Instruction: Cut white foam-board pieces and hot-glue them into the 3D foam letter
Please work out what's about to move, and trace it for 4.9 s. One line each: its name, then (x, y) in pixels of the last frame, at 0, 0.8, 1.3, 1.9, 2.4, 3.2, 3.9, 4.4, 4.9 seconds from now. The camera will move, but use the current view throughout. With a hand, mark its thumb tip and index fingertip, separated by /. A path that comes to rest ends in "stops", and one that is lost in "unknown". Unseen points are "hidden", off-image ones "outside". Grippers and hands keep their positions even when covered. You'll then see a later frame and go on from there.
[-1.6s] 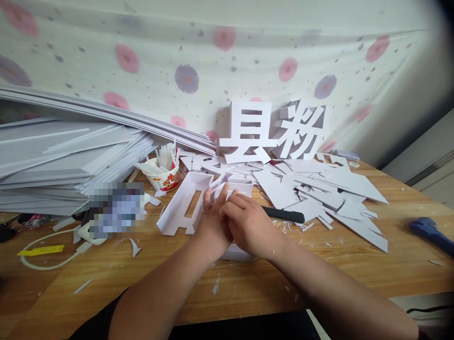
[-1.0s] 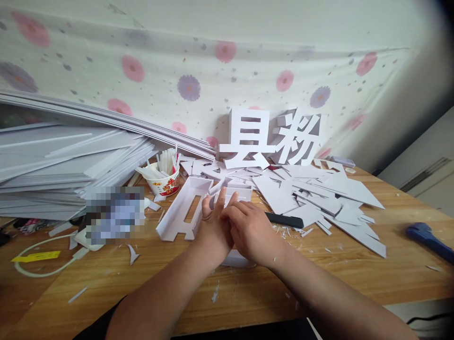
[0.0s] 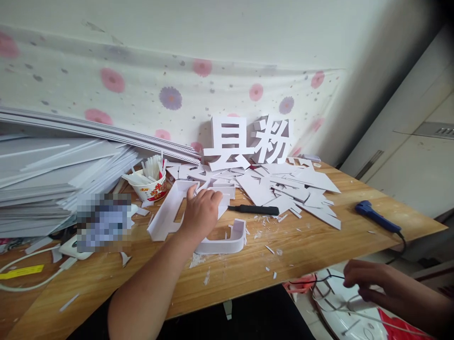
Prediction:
short white foam-board offcut: hidden hidden (280, 205) (282, 206) (274, 184) (225, 195) (225, 208) (277, 172) (281, 180)
left hand: (212, 201)/(218, 205) (215, 195)/(216, 196) (212, 194)/(212, 192) (213, 194)/(213, 190) (214, 195)/(212, 194) (214, 196)/(214, 199) (221, 215)/(219, 217) (204, 188)/(205, 193) (208, 191)/(209, 194)

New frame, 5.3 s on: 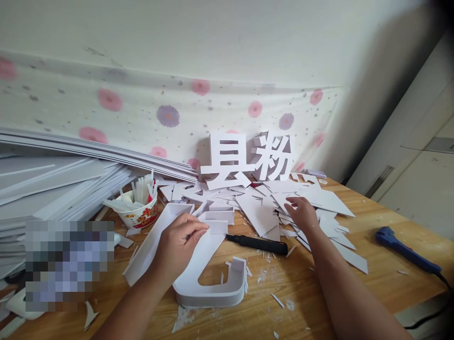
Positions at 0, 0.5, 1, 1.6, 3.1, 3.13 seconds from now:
left hand: (202, 227)/(210, 229) (198, 228)/(208, 230) (196, 229)/(203, 230) (189, 222)/(194, 222) (155, 156)/(154, 152) (155, 157)/(154, 153)
right hand: (286, 204)/(286, 201) (278, 207)/(276, 205) (275, 208)/(274, 205) (277, 209)/(274, 207) (264, 212)/(262, 211) (265, 212)/(262, 211)

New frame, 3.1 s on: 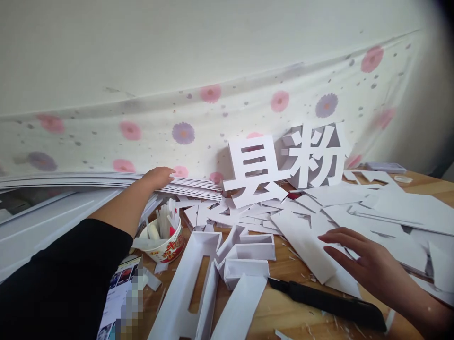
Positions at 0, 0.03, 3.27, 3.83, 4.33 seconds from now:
long white foam-board strip: (106, 176) (111, 176) outside outside (141, 317)
right hand: (324, 248)/(317, 241) (324, 249)/(317, 241) outside outside (317, 313)/(327, 300)

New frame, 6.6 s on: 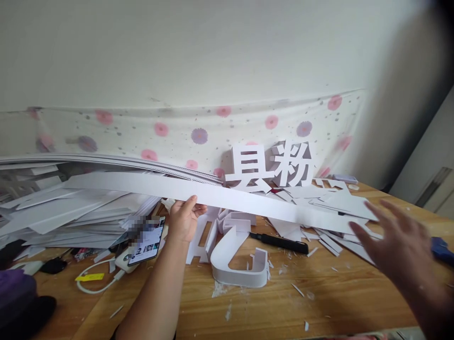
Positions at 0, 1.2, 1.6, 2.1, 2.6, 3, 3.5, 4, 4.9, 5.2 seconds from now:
black utility knife: (281, 243) (277, 236) (282, 227) (270, 230) (293, 244) (308, 254) stops
long white foam-board strip: (209, 195) (207, 189) (215, 187) (213, 188) (214, 187) (229, 189) (204, 184) (163, 162) (221, 194) (221, 194)
medium white foam-board strip: hidden hidden hidden hidden hidden hidden hidden (342, 177) (339, 195) (324, 196)
left hand: (201, 195)/(196, 198) (228, 190)/(223, 190) (237, 190)/(232, 187) (234, 190)/(232, 188) (235, 188)/(230, 186) (240, 191)/(233, 184) (236, 192)/(228, 178) (233, 167)/(233, 166) (263, 175)/(261, 190) (264, 203)/(261, 204)
right hand: (354, 218)/(368, 194) (288, 248)/(283, 241) (287, 211)/(279, 194) (270, 213)/(268, 198) unknown

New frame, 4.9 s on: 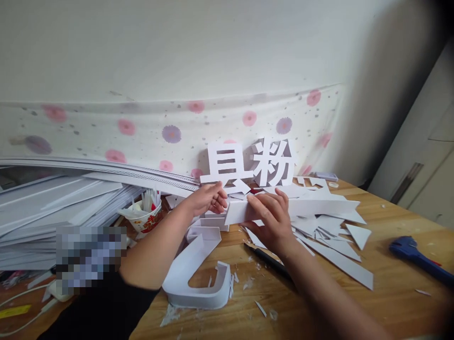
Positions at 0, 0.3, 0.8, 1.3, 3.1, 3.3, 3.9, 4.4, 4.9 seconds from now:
medium white foam-board strip: (294, 207) (281, 207) (244, 224) (236, 227) (234, 219) (233, 221) (231, 223) (233, 220) (230, 225)
left hand: (225, 182)/(226, 198) (215, 217)/(215, 217) (200, 257)/(189, 267) (208, 261)/(201, 279) unknown
right hand: (242, 220)/(249, 197) (223, 225)/(219, 202) (245, 233)/(239, 212) (240, 235)/(235, 214) (220, 261)/(230, 240) (218, 267)/(228, 244) (217, 273)/(228, 249) (241, 247)/(247, 236) (267, 272)/(262, 265)

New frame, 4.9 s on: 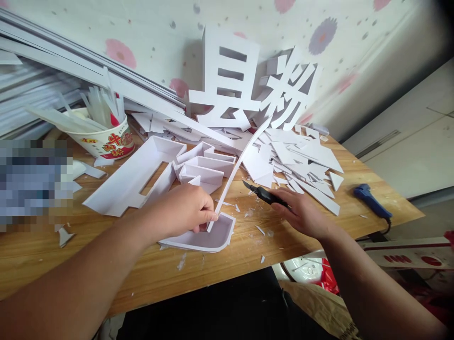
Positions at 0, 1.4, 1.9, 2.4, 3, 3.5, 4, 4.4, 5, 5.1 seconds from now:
black utility knife: (268, 196) (246, 217) (244, 216) (244, 218) (242, 211) (237, 209) (236, 207) (233, 209) (248, 212) (254, 208)
left hand: (217, 217)/(205, 230) (220, 218)/(208, 231) (219, 217)/(206, 230) (220, 218)/(208, 231) (209, 208)/(202, 215) (213, 208)/(200, 215) (212, 207)/(201, 216) (211, 209)/(201, 218) (194, 189)/(186, 195) (196, 183)/(188, 190)
right hand: (271, 204)/(263, 198) (265, 226)/(239, 209) (265, 227)/(238, 208) (269, 229)/(238, 209) (259, 219)/(237, 198) (260, 218)/(232, 199) (256, 220)/(231, 199) (253, 222)/(230, 202) (260, 218)/(245, 200) (268, 215)/(253, 198)

